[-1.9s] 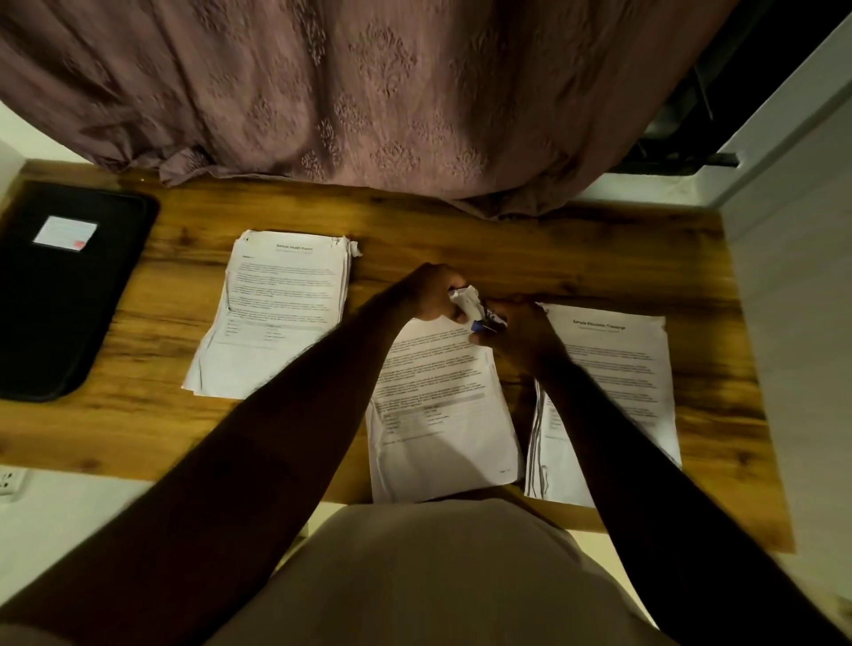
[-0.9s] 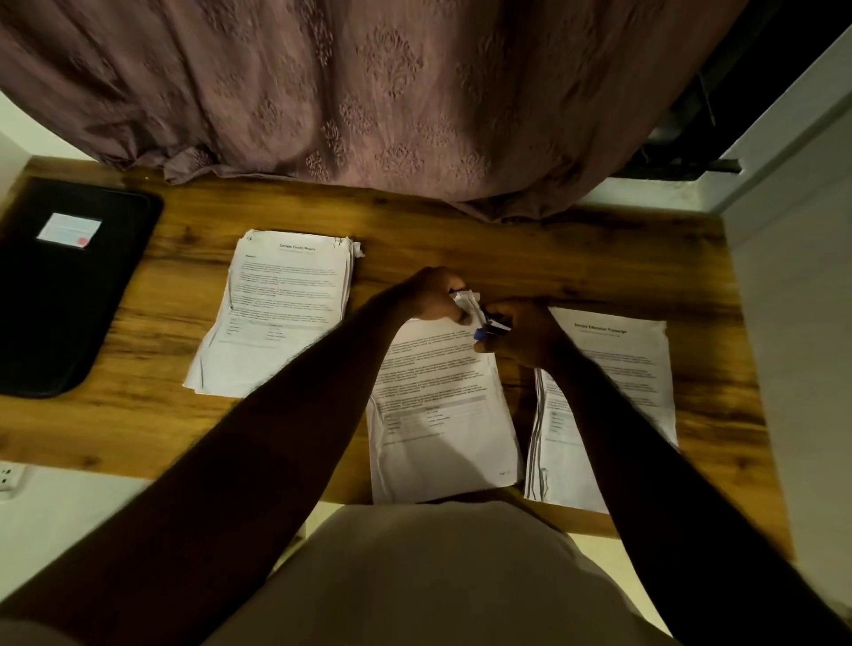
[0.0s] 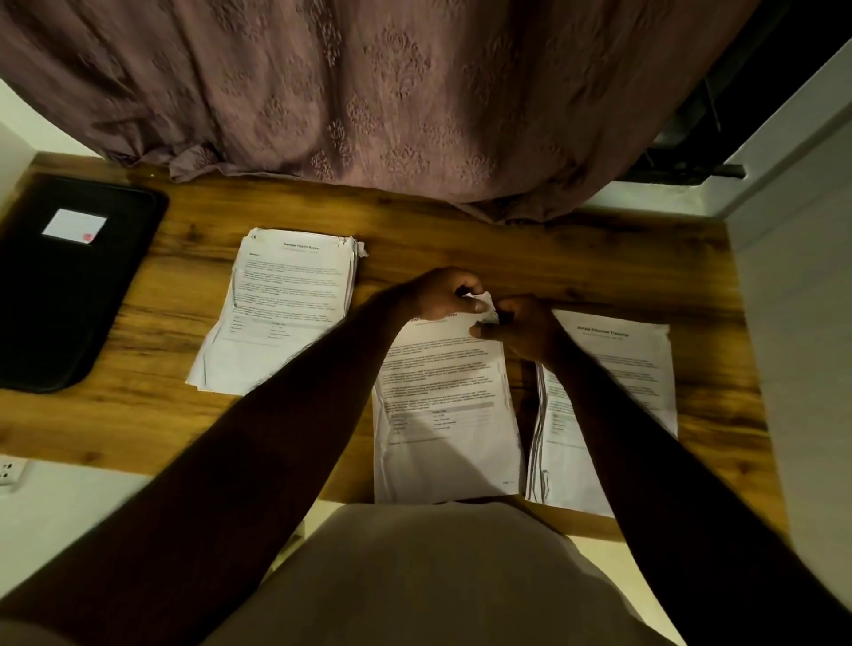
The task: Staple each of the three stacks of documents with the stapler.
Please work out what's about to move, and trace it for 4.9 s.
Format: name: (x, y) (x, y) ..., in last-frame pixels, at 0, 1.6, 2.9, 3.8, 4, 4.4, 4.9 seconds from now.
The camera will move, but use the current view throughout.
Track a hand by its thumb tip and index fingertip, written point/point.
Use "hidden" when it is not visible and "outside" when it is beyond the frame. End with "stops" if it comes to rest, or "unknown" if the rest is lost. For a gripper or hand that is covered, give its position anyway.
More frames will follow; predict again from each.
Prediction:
small blue and silver stapler: (498, 318) (496, 326) (504, 325) (342, 290) (356, 275) (350, 275) (327, 228)
stack of printed documents: (280, 310) (280, 310) (280, 310) (282, 317) (290, 315) (291, 316) (244, 233)
stack of printed documents: (443, 404) (443, 406) (447, 410) (423, 393) stops
left hand: (482, 306)/(478, 302) (474, 345)/(483, 301) (472, 321)/(468, 294) (245, 272)/(217, 254) (261, 270)/(214, 257) (267, 280)/(255, 266) (195, 230)/(198, 212)
right hand: (466, 336)/(481, 332) (474, 336)/(477, 317) (484, 321)/(494, 298) (306, 296)/(315, 285) (327, 285)/(341, 284) (320, 293)/(340, 287) (297, 238)/(302, 227)

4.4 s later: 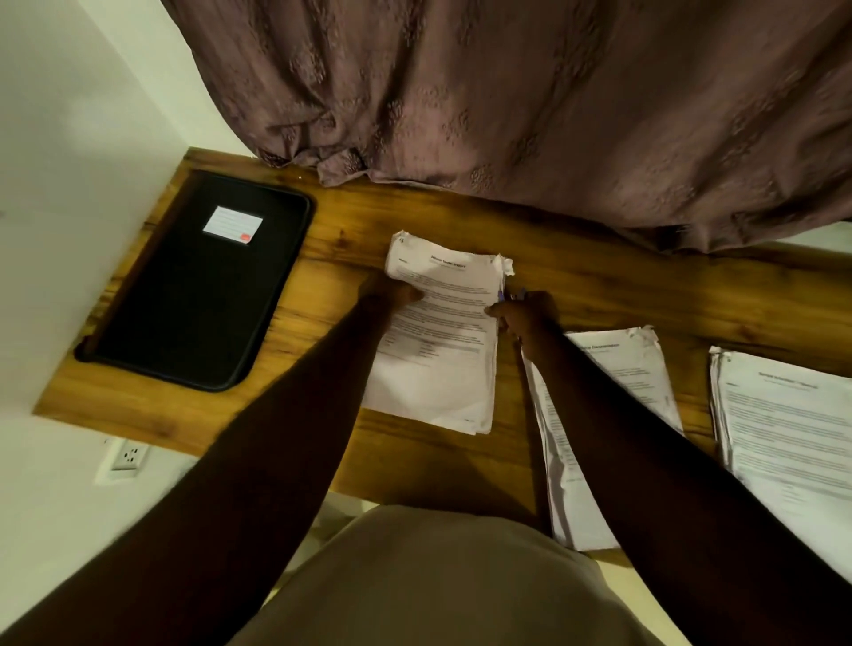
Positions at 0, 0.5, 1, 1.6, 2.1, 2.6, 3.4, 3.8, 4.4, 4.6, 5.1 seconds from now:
small blue and silver stapler: (513, 296) (538, 254) (512, 288) (523, 298) (520, 300) (520, 333) (484, 298) (486, 302) stops
stack of printed documents: (439, 332) (440, 251) (430, 254) (418, 356) (415, 368) (413, 378) (419, 385) (415, 384) (418, 382) (418, 382) (423, 387)
left hand: (424, 294)/(409, 278) (400, 246)/(397, 227) (397, 269)/(390, 242) (402, 352)/(402, 331) (396, 320)/(398, 315) (421, 295)/(417, 293) (447, 314)/(441, 304) (443, 313)/(439, 303) (448, 315)/(444, 301) (450, 319)/(443, 307) (444, 334)/(445, 305)
right hand: (480, 312)/(496, 307) (497, 260)/(512, 251) (488, 291)/(505, 301) (487, 304)/(495, 302) (486, 303)/(499, 292) (483, 337)/(500, 330) (461, 315)/(458, 298) (470, 318)/(462, 306) (473, 316)/(461, 302) (464, 319)/(457, 307) (462, 319)/(457, 297)

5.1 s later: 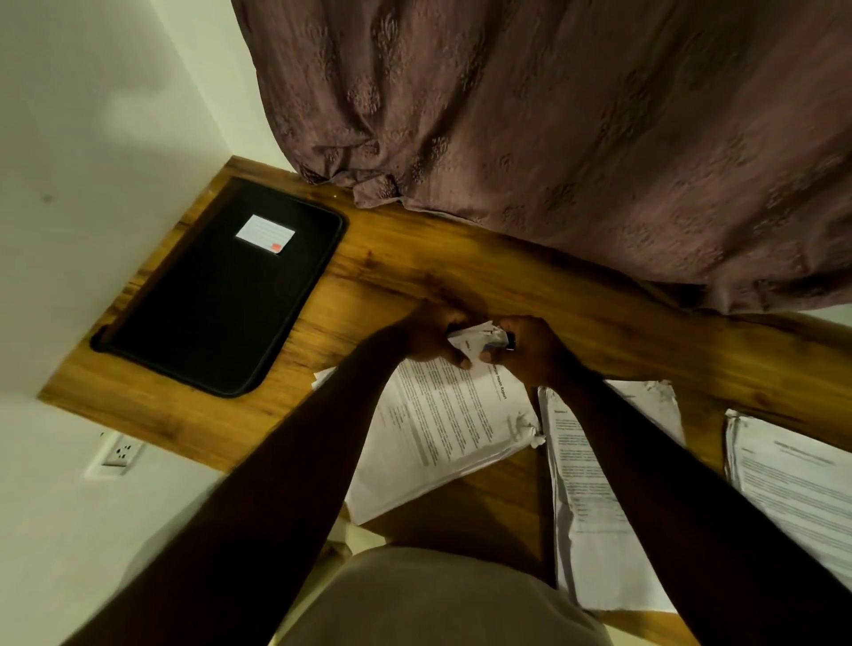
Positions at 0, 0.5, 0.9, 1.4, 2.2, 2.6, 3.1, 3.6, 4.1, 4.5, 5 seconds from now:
small blue and silver stapler: (503, 341) (501, 345) (494, 352) (507, 352) (519, 355) (527, 362) (539, 373) stops
stack of printed documents: (437, 417) (433, 422) (430, 429) (427, 430) (414, 418) (437, 396) (463, 401) (517, 434) (559, 481) (599, 490) (611, 499)
left hand: (464, 366)/(467, 337) (496, 382)/(498, 350) (490, 388)/(493, 348) (471, 367)/(470, 348) (448, 325)/(445, 329) (426, 298)/(427, 301) (423, 334)/(421, 329) (470, 372)/(455, 356) (506, 412)/(491, 393) (566, 449)/(557, 420) (577, 453)/(570, 432)
right hand: (484, 353)/(479, 330) (482, 344)/(488, 357) (480, 361)/(477, 358) (485, 362)/(481, 342) (500, 360)/(512, 340) (538, 320)/(505, 319) (496, 400)/(499, 376) (559, 424)/(561, 406) (605, 461)/(607, 447) (642, 472)/(685, 458) (649, 476)/(662, 463)

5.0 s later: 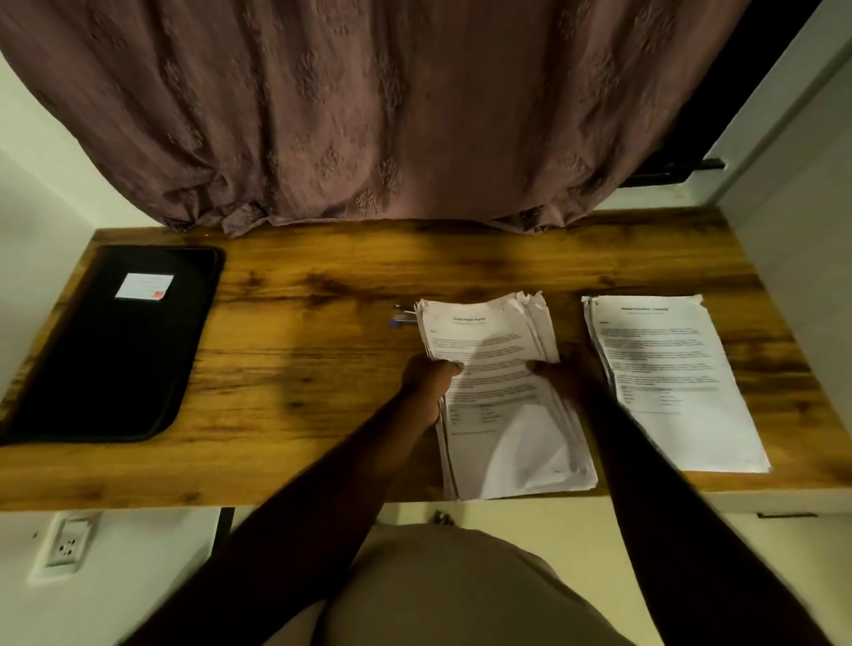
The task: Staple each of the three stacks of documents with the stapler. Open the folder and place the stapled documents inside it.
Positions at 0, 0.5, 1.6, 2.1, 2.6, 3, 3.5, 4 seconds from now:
small blue and silver stapler: (405, 316) (405, 316) (405, 316) (395, 312) (411, 275) (569, 303) (610, 347) (612, 357)
stack of printed documents: (502, 396) (606, 359) (508, 339) stops
stack of printed documents: (515, 397) (614, 362) (517, 344) hidden hidden hidden hidden hidden
stack of printed documents: (672, 380) (672, 380) (526, 357) hidden hidden hidden hidden hidden
left hand: (463, 369)/(457, 357) (575, 330)/(572, 319) (485, 313)/(479, 307) (390, 329)/(392, 330) (397, 311)/(391, 304) (509, 337)/(500, 311) (506, 348)/(495, 318) (477, 358)/(461, 317)
right hand: (527, 367)/(539, 355) (651, 315)/(672, 303) (543, 320)/(580, 304) (400, 319)/(398, 294) (415, 285)/(418, 266) (572, 305)/(573, 313) (601, 338)/(611, 353) (525, 339)/(564, 316)

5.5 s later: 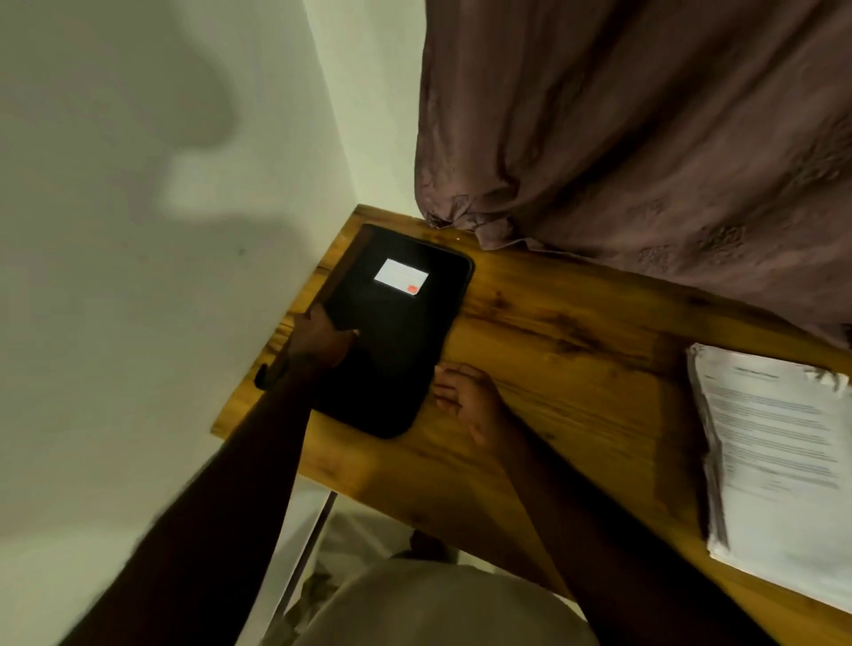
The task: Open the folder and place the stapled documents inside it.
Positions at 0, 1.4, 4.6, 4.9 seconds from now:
black zip folder with white label: (377, 328) (377, 328) (470, 380) (457, 372)
left hand: (360, 333)/(318, 307) (376, 431)/(355, 424) (486, 316)/(456, 276) (547, 381)/(544, 330)
right hand: (437, 375)/(435, 371) (551, 445)/(551, 438) (575, 310)/(579, 303) (589, 323)/(589, 311)

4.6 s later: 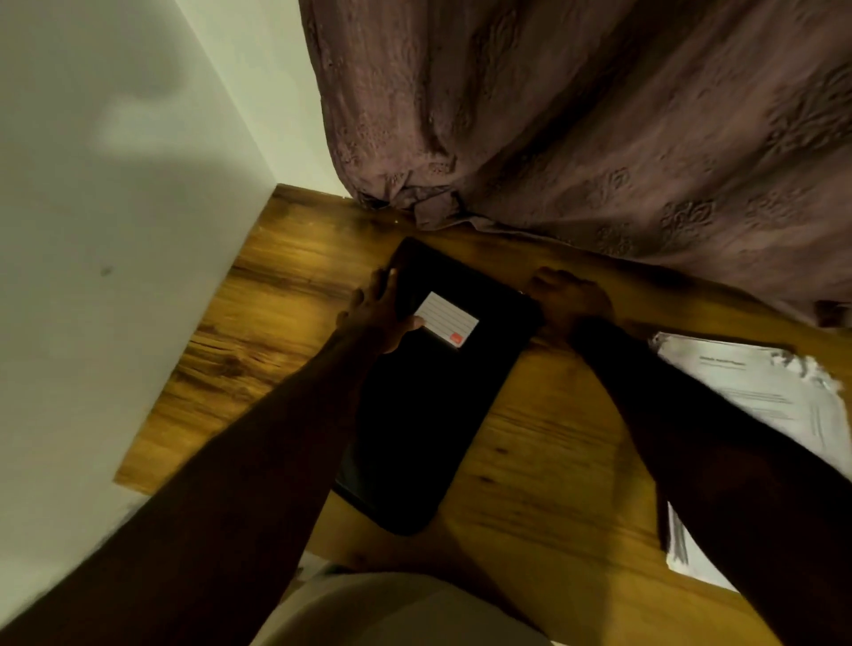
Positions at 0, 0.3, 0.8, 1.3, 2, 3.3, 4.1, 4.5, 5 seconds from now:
black zip folder with white label: (419, 384) (401, 383) (406, 366) (412, 366) (414, 384) (436, 385) (465, 372) (469, 392) (463, 393)
left hand: (427, 318)/(393, 269) (496, 392)/(492, 331) (500, 409)/(503, 353) (499, 390)/(501, 351) (397, 477)/(426, 376) (495, 470)/(472, 416) (544, 417)/(531, 416) (462, 418)/(435, 371) (410, 446)/(349, 403)
right hand: (527, 303)/(532, 292) (543, 316)/(544, 300) (570, 359)/(565, 346) (542, 385)/(548, 365) (536, 393)/(534, 382) (547, 411)/(540, 401) (519, 501)/(515, 488) (521, 519)/(518, 505) (461, 538)/(467, 543)

